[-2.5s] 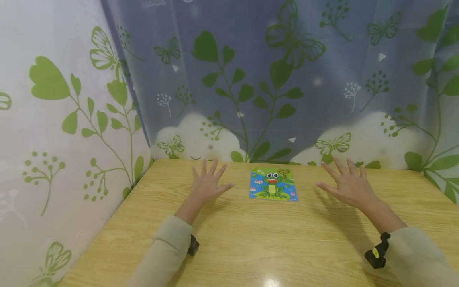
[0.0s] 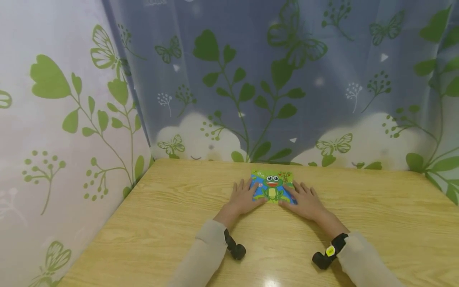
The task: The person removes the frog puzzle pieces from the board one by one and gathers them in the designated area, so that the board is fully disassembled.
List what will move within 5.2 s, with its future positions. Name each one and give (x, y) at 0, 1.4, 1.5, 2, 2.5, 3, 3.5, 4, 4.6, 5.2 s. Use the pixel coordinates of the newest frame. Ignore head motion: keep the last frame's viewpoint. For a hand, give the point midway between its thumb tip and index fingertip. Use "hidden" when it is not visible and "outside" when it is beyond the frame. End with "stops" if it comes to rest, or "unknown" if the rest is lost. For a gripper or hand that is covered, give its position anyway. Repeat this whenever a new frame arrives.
frog puzzle board: (273, 188) (266, 207) (265, 208) (263, 213) (258, 219) (253, 227) (250, 232) stops
green and blue corner puzzle piece: (258, 176) (258, 176) (258, 176) (258, 176) (258, 176) (258, 176) (258, 176) (258, 176) (258, 176) (234, 213)
right hand: (280, 190) (274, 211) (274, 212) (272, 218) (268, 224) (263, 233) (260, 238) (255, 224) (237, 210) (237, 208)

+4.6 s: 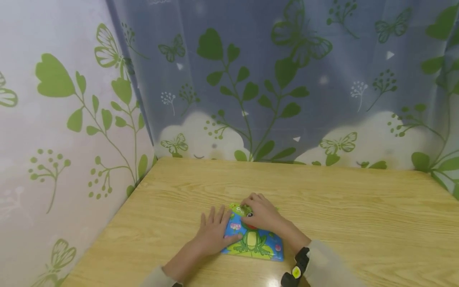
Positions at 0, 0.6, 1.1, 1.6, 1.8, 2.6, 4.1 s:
green and blue corner puzzle piece: (237, 212) (238, 212) (238, 211) (238, 211) (238, 210) (258, 206) (295, 214)
right hand: (240, 209) (240, 207) (239, 206) (238, 208) (238, 208) (257, 202) (291, 210)

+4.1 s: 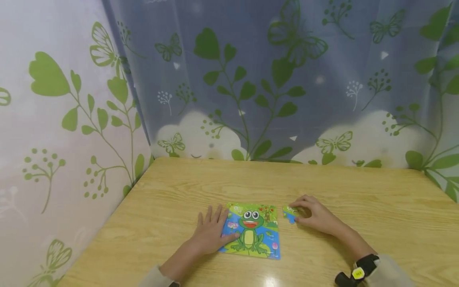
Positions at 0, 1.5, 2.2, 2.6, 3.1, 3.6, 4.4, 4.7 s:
puzzle piece with frog eyes: (251, 214) (251, 214) (248, 214) (248, 214) (250, 212) (250, 213) (267, 206) (284, 207)
right hand: (288, 209) (260, 205) (250, 207) (250, 207) (248, 208) (248, 209) (267, 202) (283, 201)

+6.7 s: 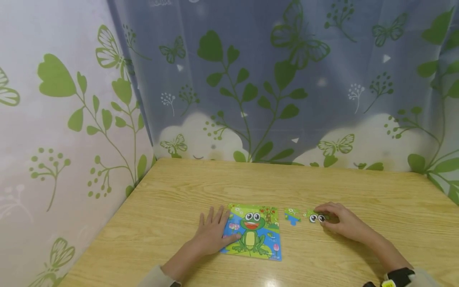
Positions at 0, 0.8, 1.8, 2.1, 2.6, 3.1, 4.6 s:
corner puzzle piece with tree: (270, 216) (270, 216) (267, 213) (267, 213) (270, 214) (269, 214) (322, 211)
right hand: (312, 212) (299, 206) (262, 210) (263, 209) (264, 213) (264, 212) (316, 207)

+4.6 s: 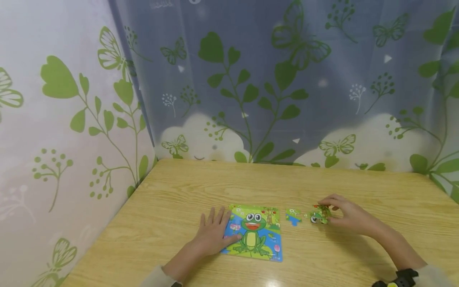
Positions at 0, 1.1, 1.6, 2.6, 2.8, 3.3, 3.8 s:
corner puzzle piece with tree: (323, 211) (343, 219) stops
right hand: (317, 207) (336, 214) (335, 212) (277, 206) (261, 209) (239, 218) (238, 221)

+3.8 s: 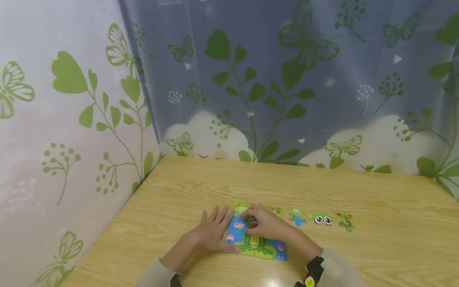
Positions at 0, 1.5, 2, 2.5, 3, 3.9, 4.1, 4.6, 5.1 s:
blue puzzle piece with pink lotus: (238, 226) (239, 226) (239, 225) (247, 222) (282, 223) (299, 233) stops
right hand: (241, 220) (243, 219) (244, 219) (252, 216) (284, 217) (300, 229) stops

